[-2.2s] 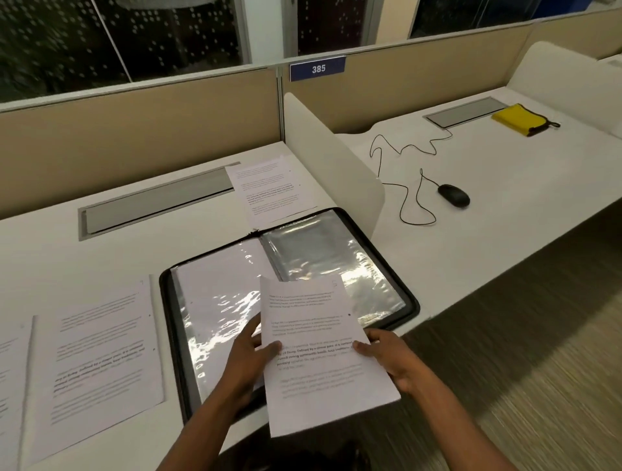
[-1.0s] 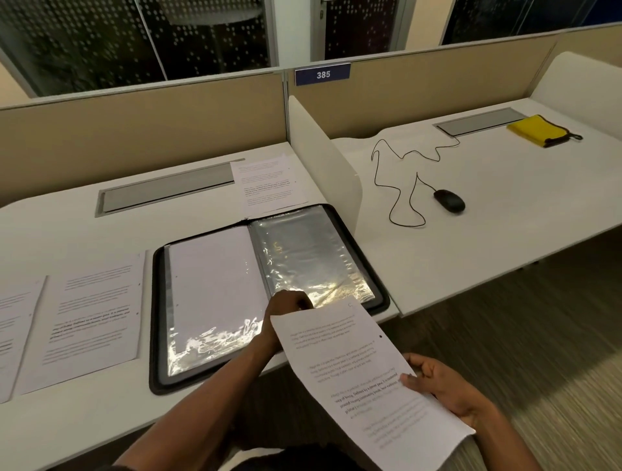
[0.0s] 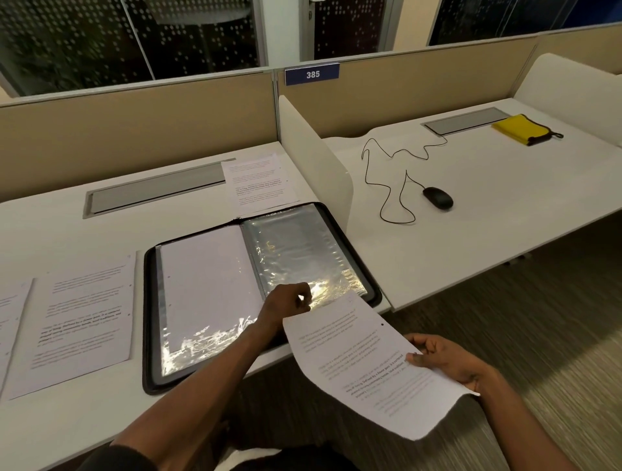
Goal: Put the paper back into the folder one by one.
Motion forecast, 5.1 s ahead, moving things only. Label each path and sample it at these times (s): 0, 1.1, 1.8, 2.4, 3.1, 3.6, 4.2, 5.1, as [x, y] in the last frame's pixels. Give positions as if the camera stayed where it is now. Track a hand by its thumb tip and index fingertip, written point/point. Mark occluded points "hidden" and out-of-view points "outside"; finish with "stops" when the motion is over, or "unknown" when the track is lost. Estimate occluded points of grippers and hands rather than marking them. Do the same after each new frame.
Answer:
printed white paper sheet: [371, 364] [364, 370] [360, 367] [358, 368] [346, 361] [340, 359] [331, 349] [331, 351]
left hand: [308, 308]/[308, 304] [312, 315]/[313, 309] [317, 327]/[309, 299] [283, 339]/[288, 314] [285, 331]/[283, 310] [280, 329]/[288, 315] [289, 334]/[291, 322] [311, 314]/[305, 304]
right hand: [406, 362]/[395, 345] [398, 347]/[387, 343] [396, 343]/[385, 339] [392, 344]/[387, 341] [302, 333]/[291, 308] [289, 323]/[285, 307] [318, 315]/[322, 299] [376, 335]/[380, 334]

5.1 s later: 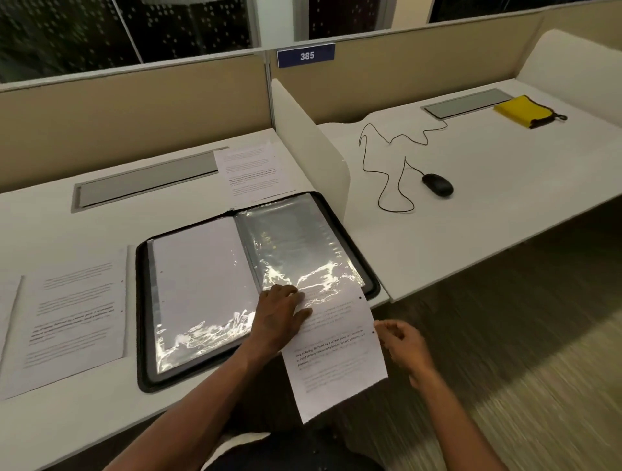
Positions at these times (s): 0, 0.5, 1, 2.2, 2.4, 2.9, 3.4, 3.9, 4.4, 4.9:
printed white paper sheet: [328, 345] [327, 334] [317, 303] [304, 276] [302, 270] [296, 252] [291, 245] [288, 247] [207, 237] [199, 277]
clear plastic folder sleeve: [296, 249] [298, 248] [298, 249] [298, 251] [298, 250] [298, 251] [296, 248] [294, 255] [211, 244] [205, 288]
left hand: [308, 308]/[302, 297] [302, 301]/[300, 308] [304, 300]/[302, 307] [303, 307]/[298, 309] [305, 307]/[302, 306] [303, 302]/[300, 309] [299, 297]/[298, 301] [289, 299]/[291, 301] [173, 261]/[182, 259] [160, 307]/[144, 292]
right hand: [374, 329]/[379, 327] [369, 333]/[365, 333] [356, 297]/[351, 302] [328, 327]/[334, 301] [319, 326]/[324, 297] [307, 307]/[312, 282] [304, 296]/[307, 279] [323, 270]/[338, 263] [197, 294]/[196, 278] [196, 303]/[211, 278]

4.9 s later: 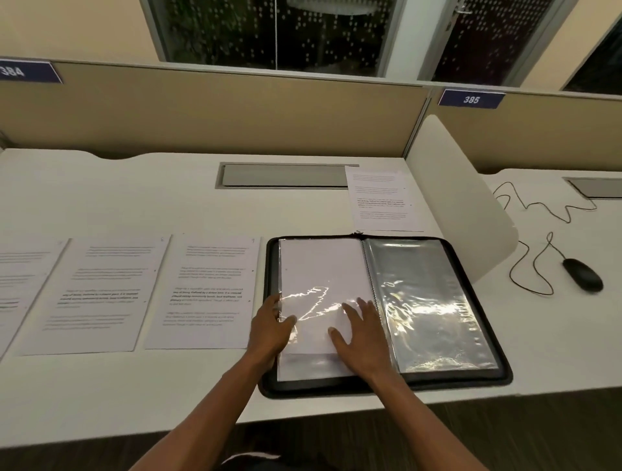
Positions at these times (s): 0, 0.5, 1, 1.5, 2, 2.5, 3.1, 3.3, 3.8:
printed white paper sheet: [384, 199] [384, 199] [384, 199] [384, 199] [385, 199] [395, 199] [394, 304] [409, 320] [437, 337]
left hand: [295, 315]/[280, 293] [302, 315]/[292, 289] [319, 285]/[316, 264] [374, 221]/[360, 215] [377, 213]/[359, 209] [375, 223]/[361, 209] [369, 339]/[352, 300] [376, 360]/[361, 323] [397, 336]/[392, 330]
right hand: [330, 325]/[344, 302] [319, 326]/[338, 297] [359, 270]/[374, 259] [407, 217]/[423, 215] [415, 215]/[412, 214] [430, 232]/[431, 226] [434, 341]/[431, 329] [471, 351]/[446, 342] [475, 388]/[474, 372]

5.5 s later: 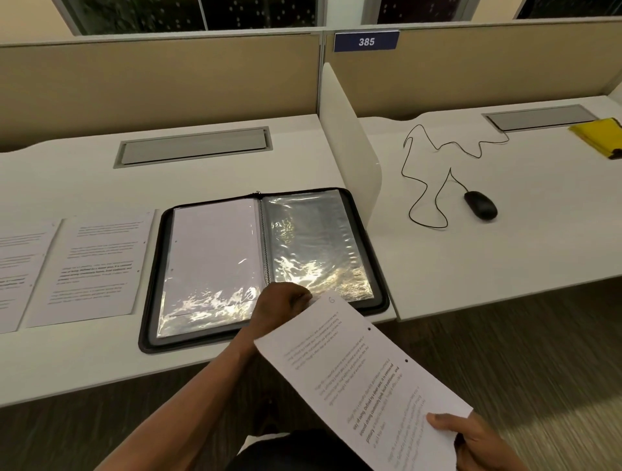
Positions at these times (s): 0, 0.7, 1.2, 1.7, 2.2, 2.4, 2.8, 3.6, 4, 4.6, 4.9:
printed white paper sheet: [367, 387] [373, 383] [376, 374] [361, 367] [364, 364] [362, 367] [358, 369] [354, 367] [348, 358] [332, 350] [334, 347]
left hand: [307, 292]/[307, 298] [308, 294]/[314, 292] [310, 311]/[312, 301] [295, 342]/[287, 328] [302, 338]/[293, 324] [307, 335]/[292, 317] [317, 336]/[298, 318] [305, 332]/[295, 310] [297, 330]/[290, 311] [304, 333]/[290, 314] [306, 337]/[293, 314]
right hand: [430, 432]/[412, 380] [437, 420]/[422, 379] [424, 405]/[418, 380] [413, 406]/[410, 384] [414, 409]/[412, 388] [404, 416]/[406, 390] [398, 401]/[404, 388] [307, 330]/[300, 304] [296, 326]/[288, 300] [310, 312]/[313, 289] [317, 307]/[320, 283]

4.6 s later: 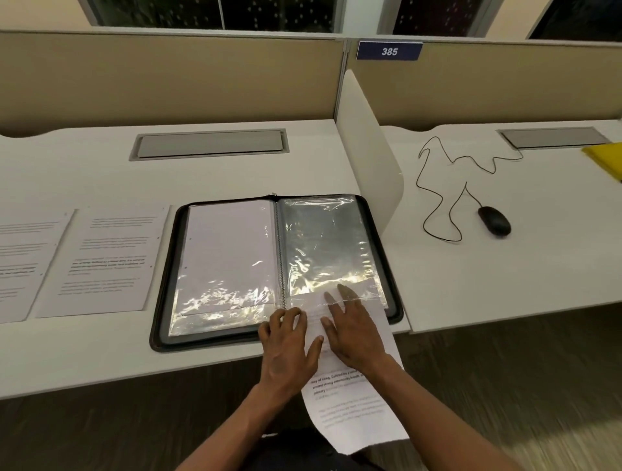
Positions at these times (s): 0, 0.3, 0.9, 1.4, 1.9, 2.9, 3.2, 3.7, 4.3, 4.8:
printed white paper sheet: [348, 359] [349, 358] [348, 358] [347, 353] [344, 333] [331, 276] [330, 278] [333, 273] [335, 265] [334, 249]
left hand: [319, 340]/[305, 320] [320, 344]/[307, 320] [320, 325]/[315, 307] [318, 313]/[318, 310] [312, 314]/[314, 325] [316, 319]/[316, 316] [314, 318]/[314, 318] [316, 317]/[315, 313] [314, 306]/[310, 313] [311, 302]/[311, 309]
right hand: [325, 320]/[328, 296] [333, 315]/[336, 290] [404, 369]/[400, 361] [400, 418]/[390, 396] [379, 402]/[380, 377] [354, 325]/[360, 318] [349, 336]/[358, 310] [334, 333]/[340, 315] [323, 335]/[331, 309] [316, 305]/[315, 286]

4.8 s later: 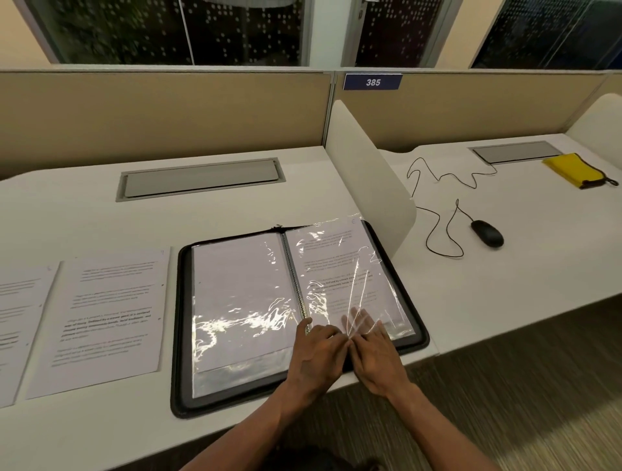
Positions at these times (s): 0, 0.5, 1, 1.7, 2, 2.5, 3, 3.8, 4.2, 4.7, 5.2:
printed white paper sheet: [343, 275] [342, 275] [296, 250] [245, 287] [254, 284] stops
printed white paper sheet: hidden hidden outside outside outside outside outside outside outside [8, 286] [226, 308]
clear plastic folder sleeve: [345, 278] [344, 282] [297, 257] [247, 298] [254, 289] stops
left hand: [346, 339]/[345, 345] [348, 343]/[348, 340] [271, 285]/[274, 281] [218, 348]/[201, 339] [180, 346]/[172, 342] outside outside outside outside outside [196, 340]/[189, 313]
right hand: [349, 341]/[342, 319] [391, 308]/[411, 302] [290, 302]/[292, 278] [264, 347]/[260, 321] [215, 340]/[214, 313] [38, 345]/[49, 305] outside outside outside [51, 304]/[64, 286] [263, 325]/[266, 309]

